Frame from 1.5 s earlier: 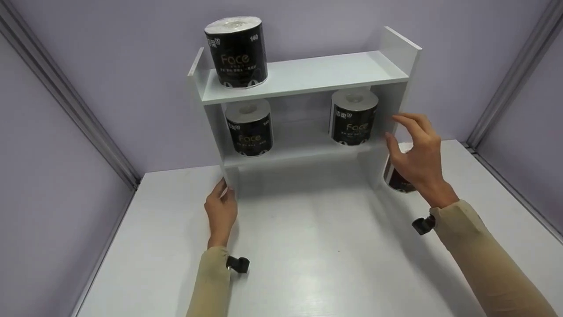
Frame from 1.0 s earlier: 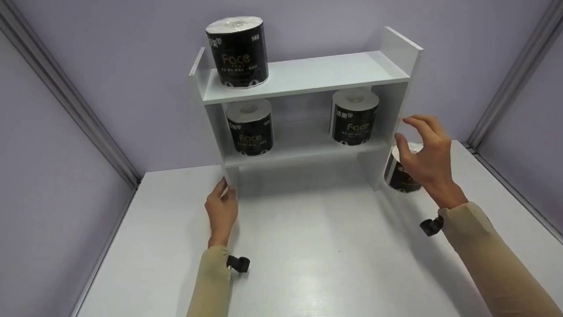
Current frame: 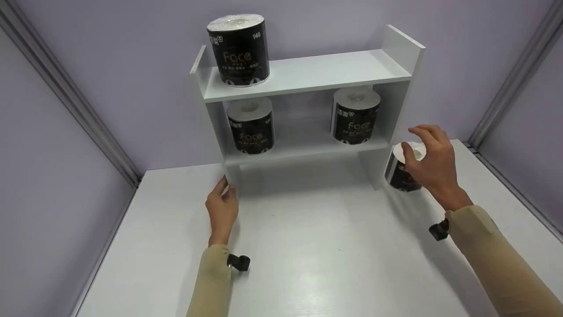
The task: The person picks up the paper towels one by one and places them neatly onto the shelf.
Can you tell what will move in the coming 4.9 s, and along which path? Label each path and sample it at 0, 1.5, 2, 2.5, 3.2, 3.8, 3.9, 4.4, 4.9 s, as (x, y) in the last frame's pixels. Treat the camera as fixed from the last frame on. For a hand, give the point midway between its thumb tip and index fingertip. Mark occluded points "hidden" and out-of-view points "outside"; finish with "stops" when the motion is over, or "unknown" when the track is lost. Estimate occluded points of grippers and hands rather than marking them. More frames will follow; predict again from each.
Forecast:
right hand: (404, 136) (406, 151) (405, 156) (405, 159) stops

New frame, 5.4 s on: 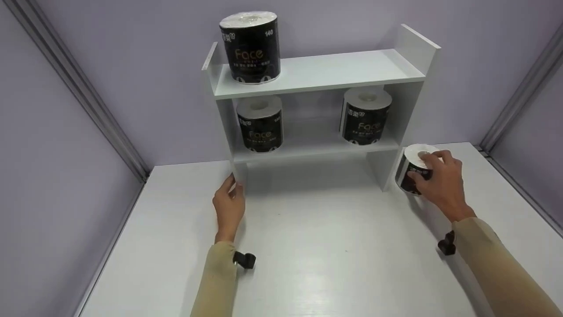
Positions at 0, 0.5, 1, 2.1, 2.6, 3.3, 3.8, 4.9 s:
paper towel roll in black wrapper: (417, 169) (419, 170) (421, 168) (425, 167) (428, 167) (429, 168) (429, 166) (430, 161)
right hand: (415, 164) (417, 163) (419, 163) (422, 161) (426, 163) (427, 164) (426, 162) (427, 157)

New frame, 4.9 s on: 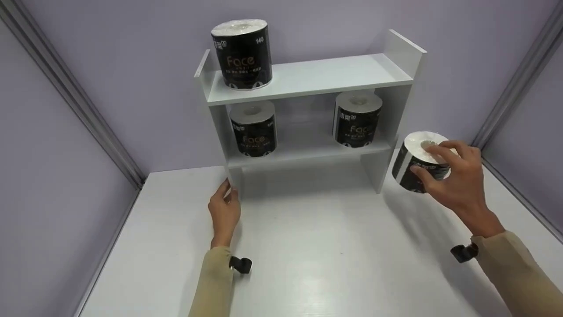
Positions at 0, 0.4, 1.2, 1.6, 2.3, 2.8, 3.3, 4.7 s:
paper towel roll in black wrapper: (421, 162) (421, 160) (416, 158) (419, 156) (418, 154) (415, 155) (411, 153) (401, 147)
right hand: (418, 159) (418, 156) (415, 157) (418, 155) (416, 153) (413, 153) (409, 152) (398, 145)

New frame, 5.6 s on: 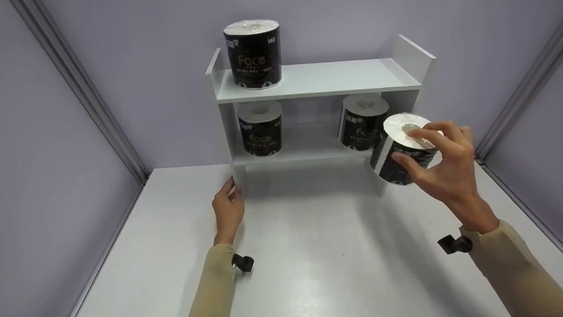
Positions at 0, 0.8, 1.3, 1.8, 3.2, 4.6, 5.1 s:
paper towel roll in black wrapper: (404, 149) (401, 143) (401, 140) (402, 138) (398, 126) (401, 115) (402, 112)
right hand: (399, 145) (396, 138) (396, 135) (397, 132) (392, 117) (395, 105) (395, 101)

